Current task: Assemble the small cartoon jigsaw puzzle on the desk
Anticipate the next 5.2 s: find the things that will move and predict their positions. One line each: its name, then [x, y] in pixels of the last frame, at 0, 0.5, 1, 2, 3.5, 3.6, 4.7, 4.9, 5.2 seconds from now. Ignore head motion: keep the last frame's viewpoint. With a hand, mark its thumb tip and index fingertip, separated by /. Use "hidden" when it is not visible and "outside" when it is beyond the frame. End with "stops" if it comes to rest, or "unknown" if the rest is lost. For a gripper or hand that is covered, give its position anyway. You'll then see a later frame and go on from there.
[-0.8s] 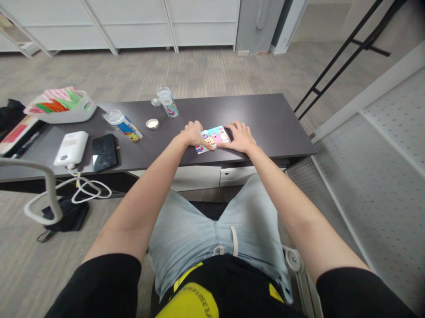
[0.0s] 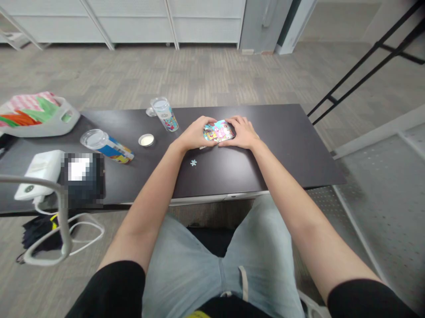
left hand: [214, 144]/[216, 125] [208, 148]/[202, 127] [207, 144]/[205, 137] [199, 145]/[201, 137] [221, 147]/[220, 137] [221, 144]/[219, 137] [218, 126]/[214, 126] [217, 129]/[213, 125] [219, 134]/[216, 134]
right hand: [217, 147]/[223, 121] [218, 149]/[219, 123] [221, 150]/[222, 126] [229, 152]/[229, 130] [228, 154]/[218, 127] [229, 155]/[218, 127] [220, 133]/[222, 128] [219, 133]/[223, 130] [216, 133]/[221, 128]

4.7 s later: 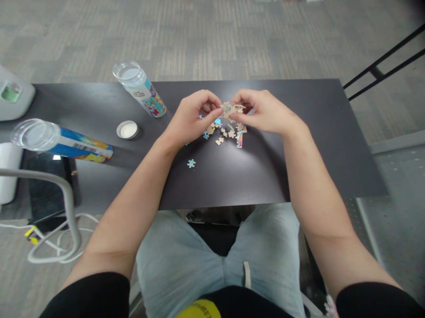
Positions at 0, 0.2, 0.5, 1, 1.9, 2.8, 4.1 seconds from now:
small cartoon jigsaw puzzle: [226, 122] [226, 123] [226, 126] [225, 126] [223, 125] [224, 129] [219, 131]
left hand: [226, 113]/[219, 112] [224, 117]/[218, 110] [225, 124]/[222, 123] [230, 124]/[221, 123] [229, 123]/[217, 114] [232, 126]/[220, 124] [219, 100]/[206, 108]
right hand: [227, 122]/[230, 115] [227, 124]/[231, 118] [222, 124]/[230, 115] [221, 123]/[230, 117] [229, 122]/[233, 118] [222, 120]/[230, 116] [234, 150]/[239, 133]

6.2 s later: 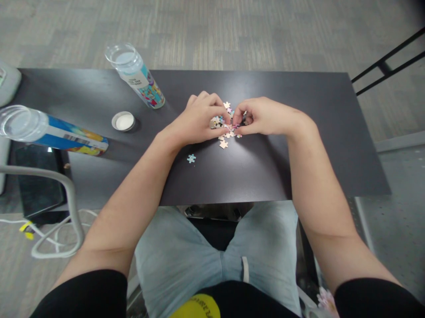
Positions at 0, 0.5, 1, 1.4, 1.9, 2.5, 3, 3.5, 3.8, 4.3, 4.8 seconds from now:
small cartoon jigsaw puzzle: [224, 124] [220, 123] [223, 121] [225, 116] [213, 122] [212, 127] [214, 128] [207, 131] [204, 132] [210, 129] [211, 129]
left hand: [226, 131]/[227, 126] [216, 118]/[211, 100] [226, 141]/[222, 103] [222, 122]/[226, 113] [208, 144]/[202, 108] [212, 121]/[208, 117] [203, 142]/[202, 130] [203, 122]/[203, 120] [206, 116]/[201, 114] [210, 123]/[207, 109] [211, 125]/[211, 116]
right hand: [234, 135]/[234, 129] [248, 134]/[253, 122] [232, 127]/[237, 121] [233, 139]/[232, 106] [228, 127]/[226, 120] [218, 132]/[214, 123] [213, 125]/[211, 115] [209, 137]/[208, 129] [205, 147]/[204, 140] [215, 124]/[212, 121] [222, 124]/[216, 119]

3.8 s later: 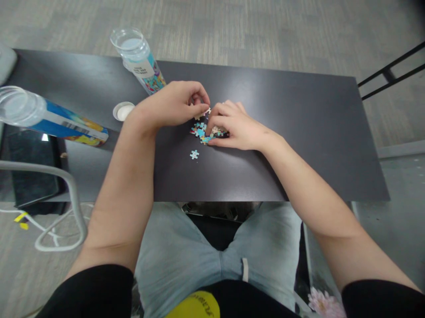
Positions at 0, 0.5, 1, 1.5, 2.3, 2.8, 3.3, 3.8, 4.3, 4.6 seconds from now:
small cartoon jigsaw puzzle: [208, 128] [214, 125] [215, 125] [217, 125] [216, 124] stops
left hand: [211, 112]/[206, 109] [215, 118]/[213, 104] [216, 121]/[216, 112] [224, 123]/[219, 113] [207, 138]/[198, 127] [204, 136]/[196, 130] [209, 138]/[203, 129] [205, 134]/[203, 134] stops
right hand: [208, 144]/[208, 136] [220, 120]/[217, 117] [227, 121]/[221, 115] [219, 117]/[223, 108] [221, 123]/[222, 117] [214, 135]/[213, 125] [223, 129]/[228, 126] [218, 131]/[215, 126] [221, 132]/[216, 130] [222, 133]/[219, 128]

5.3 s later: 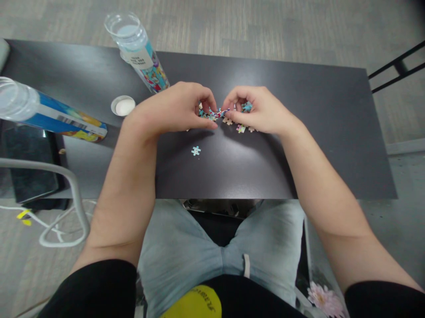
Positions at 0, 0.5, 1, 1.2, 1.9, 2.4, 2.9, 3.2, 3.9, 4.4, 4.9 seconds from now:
small cartoon jigsaw puzzle: [222, 116] [225, 117] [230, 117] [229, 118] [225, 117] [225, 119] [233, 118] [232, 118] [229, 118] [227, 116] [225, 113]
left hand: [216, 127]/[214, 117] [219, 111]/[210, 108] [218, 124]/[217, 114] [218, 119]/[220, 114] [213, 119]/[208, 113] [214, 115]/[207, 110] [213, 122]/[216, 118] [210, 123]/[207, 118] [215, 137]/[217, 107] [208, 137]/[208, 104] [195, 140]/[183, 116]
right hand: [221, 120]/[222, 114] [235, 116]/[238, 106] [240, 126]/[237, 115] [240, 124]/[236, 115] [234, 122]/[231, 107] [228, 120]/[226, 111] [232, 109]/[234, 102] [232, 122]/[236, 107] [240, 138]/[240, 110] [237, 141]/[236, 107] [232, 129]/[235, 105]

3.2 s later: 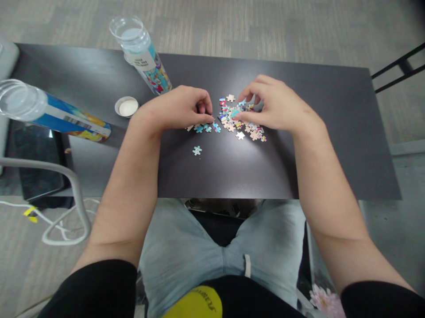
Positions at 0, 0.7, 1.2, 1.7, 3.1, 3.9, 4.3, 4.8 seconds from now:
small cartoon jigsaw puzzle: [232, 118] [230, 118] [228, 115] [226, 113] [232, 107] [221, 107] stops
left hand: [211, 123]/[209, 118] [216, 137]/[218, 107] [209, 137]/[209, 105] [196, 140]/[185, 116] [224, 115]/[226, 114] [242, 141]/[238, 136] [251, 142]/[242, 139] [304, 265]/[295, 265]
right hand: [233, 122]/[237, 107] [241, 138]/[241, 110] [238, 141]/[237, 107] [233, 129]/[237, 106] [233, 109]/[245, 104] [248, 84]/[254, 88] [253, 78]/[259, 85] [253, 128]/[256, 120]

